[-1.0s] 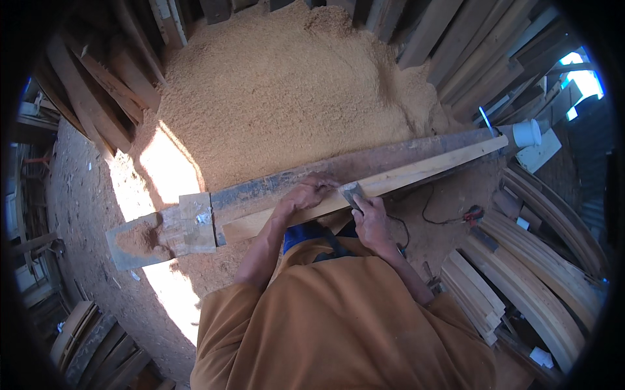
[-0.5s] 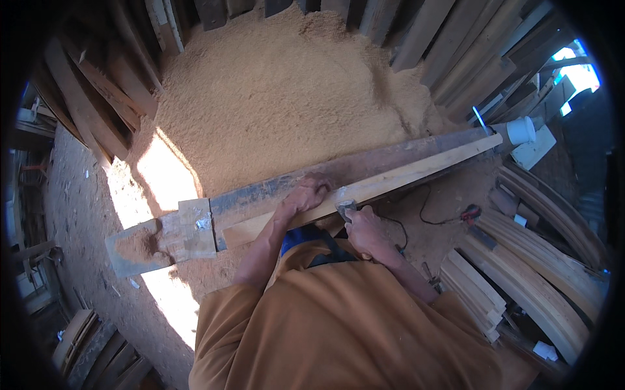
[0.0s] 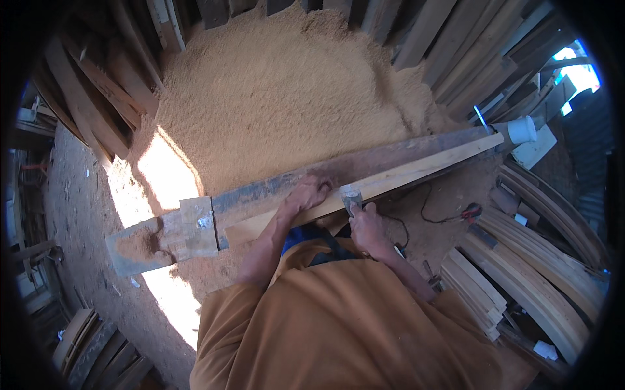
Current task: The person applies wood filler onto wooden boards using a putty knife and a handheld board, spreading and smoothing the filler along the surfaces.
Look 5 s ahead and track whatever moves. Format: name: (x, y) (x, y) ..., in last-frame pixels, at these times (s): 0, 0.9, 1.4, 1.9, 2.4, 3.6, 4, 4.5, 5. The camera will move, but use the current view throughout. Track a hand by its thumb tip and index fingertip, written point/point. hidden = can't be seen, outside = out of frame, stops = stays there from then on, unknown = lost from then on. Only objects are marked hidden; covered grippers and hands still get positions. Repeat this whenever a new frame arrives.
metal putty knife: (353, 203) (342, 208) (372, 194) (356, 199) (345, 209) (338, 181) (339, 197) (344, 188) (339, 190)
left hand: (326, 186)/(330, 184) (322, 182)/(326, 181) (329, 188)/(342, 181) (306, 188)/(314, 175) (310, 184)/(309, 167) (288, 200)/(274, 186) stops
right hand: (351, 220)/(355, 208) (342, 226)/(345, 213) (376, 206)/(374, 194) (360, 210)/(360, 197) (346, 225)/(347, 211) (351, 177)/(343, 180) (351, 190)/(343, 194) (359, 182)/(350, 184) (352, 183)/(343, 183)

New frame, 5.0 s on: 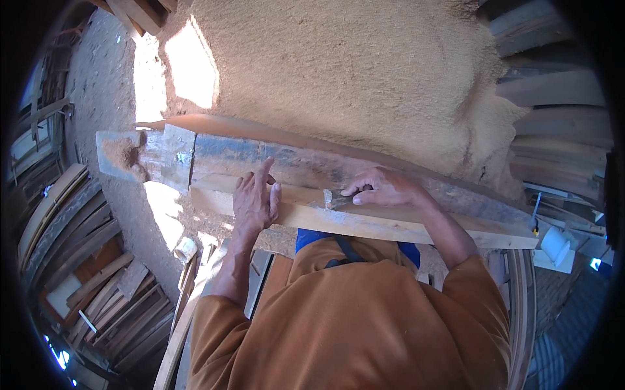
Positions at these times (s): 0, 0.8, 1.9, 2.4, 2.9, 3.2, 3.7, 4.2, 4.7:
metal putty knife: (339, 199) (360, 205) (328, 244) (348, 220) (375, 225) (355, 217) (378, 236) (389, 228) (368, 239)
small flat board with filler: (178, 159) (178, 159) (178, 159) (178, 159) (178, 159) (187, 136) (218, 111) stops
left hand: (275, 185)/(268, 159) (282, 182)/(276, 156) (286, 177)/(284, 150) (160, 183)/(166, 175) (167, 174)/(179, 164) (197, 173)/(188, 156) (202, 137)/(199, 127) (210, 133)/(201, 115) (279, 179)/(271, 152)
right hand: (358, 202)/(349, 192) (369, 226)/(371, 202) (329, 257)/(338, 239) (345, 240)/(357, 219) (370, 238)/(384, 224) (346, 232)/(360, 220) (370, 248)/(384, 236) (377, 236)/(396, 223) (359, 248)/(373, 235)

